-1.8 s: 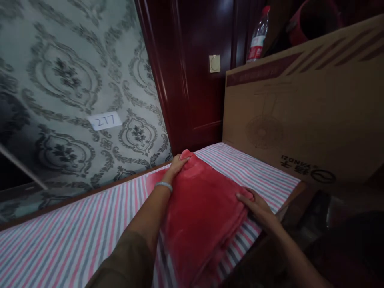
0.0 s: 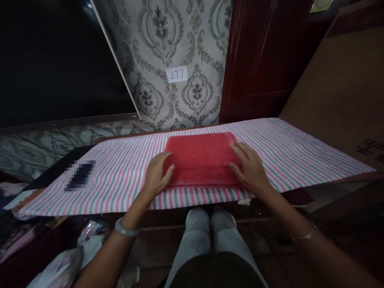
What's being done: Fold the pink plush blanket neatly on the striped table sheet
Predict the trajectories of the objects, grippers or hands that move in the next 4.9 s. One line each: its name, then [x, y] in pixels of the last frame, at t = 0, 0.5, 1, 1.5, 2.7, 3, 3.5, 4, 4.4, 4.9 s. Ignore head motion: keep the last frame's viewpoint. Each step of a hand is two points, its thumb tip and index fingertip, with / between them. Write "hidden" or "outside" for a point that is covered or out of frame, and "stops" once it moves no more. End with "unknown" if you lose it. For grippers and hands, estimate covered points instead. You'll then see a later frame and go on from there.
left hand: [173, 167]/[172, 155] [195, 177]/[182, 156] unknown
right hand: [229, 163]/[228, 145] [208, 168]/[211, 153] [208, 166]/[210, 151] [204, 138]/[208, 127] [207, 149]/[210, 140] [207, 149]/[210, 140] [207, 149]/[211, 141] [207, 147]/[210, 139] [207, 147]/[210, 139] [211, 150]/[213, 140]

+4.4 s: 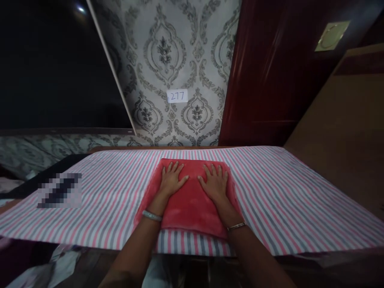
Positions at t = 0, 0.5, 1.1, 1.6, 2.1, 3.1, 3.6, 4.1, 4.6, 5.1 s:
left hand: [187, 176]/[183, 165] [178, 180]/[176, 169] [172, 201]/[169, 184] [173, 199]/[170, 183] [188, 228]/[189, 207] [143, 201]/[146, 193] [142, 214]/[141, 216] [154, 197]/[151, 184] [162, 203]/[162, 189] [147, 221]/[150, 202]
right hand: [200, 176]/[205, 166] [203, 181]/[208, 168] [208, 207]/[212, 191] [207, 205]/[211, 190] [194, 220]/[194, 204] [239, 222]/[242, 208] [246, 221]/[246, 222] [222, 211]/[224, 191] [214, 212]/[216, 196] [229, 234]/[229, 212]

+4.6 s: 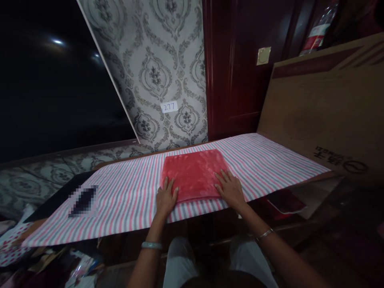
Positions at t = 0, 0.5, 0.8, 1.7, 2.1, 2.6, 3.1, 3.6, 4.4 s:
pink plush blanket: [195, 174] [195, 174] [195, 174] [195, 172] [192, 164] [191, 181] stops
left hand: [176, 188]/[172, 179] [167, 203]/[167, 188] [160, 201]/[170, 188] [159, 193]/[165, 180] [142, 149]/[143, 143] [165, 156]/[163, 154] [185, 171]/[181, 164] [186, 171]/[181, 164] unknown
right hand: [216, 183]/[215, 174] [229, 195]/[225, 179] [236, 193]/[224, 177] [236, 184]/[226, 171] [237, 139]/[235, 129] [212, 145]/[212, 143] [195, 169]/[196, 161] [195, 169]/[196, 161] [202, 188]/[202, 176]

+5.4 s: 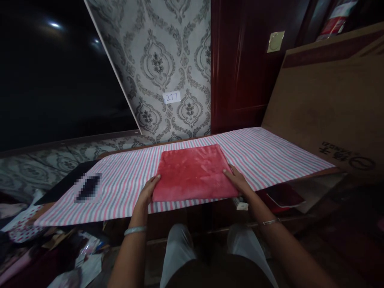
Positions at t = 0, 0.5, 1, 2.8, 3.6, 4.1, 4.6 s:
pink plush blanket: [193, 172] [193, 172] [191, 173] [184, 178] [187, 178] [197, 178] [191, 177]
left hand: [161, 174]/[162, 174] [159, 173]/[163, 173] [162, 173]/[159, 173] [171, 194]/[173, 191] [142, 181]/[147, 185] [159, 184]/[160, 182] [169, 169]/[165, 167]
right hand: [223, 170]/[226, 164] [223, 166]/[220, 165] [224, 166]/[221, 164] [205, 136]/[207, 134] [206, 172]/[206, 173] [211, 162]/[213, 162] unknown

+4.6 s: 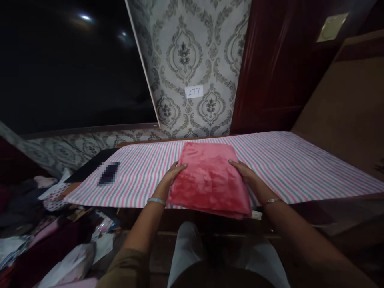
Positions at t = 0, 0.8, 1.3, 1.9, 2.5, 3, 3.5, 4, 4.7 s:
pink plush blanket: [209, 177] [203, 165] [204, 165] stops
left hand: [187, 165]/[182, 162] [183, 168]/[175, 163] [207, 192]/[209, 183] [215, 189]/[219, 182] [220, 183]/[224, 179] [223, 191]/[225, 183] [218, 175]/[220, 172] [225, 181]/[227, 177] [227, 181]/[227, 181]

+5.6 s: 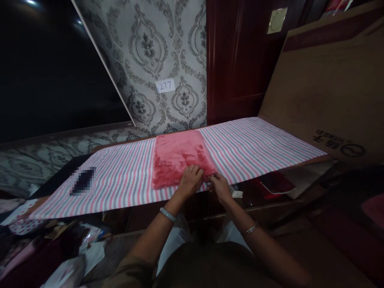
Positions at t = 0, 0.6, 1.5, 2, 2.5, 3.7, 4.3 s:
left hand: [201, 176]/[203, 173] [160, 184]/[162, 178] [176, 192]/[181, 182] [175, 183]/[173, 181] [167, 168]/[167, 165] [161, 169]/[158, 167] [182, 191]/[187, 184]

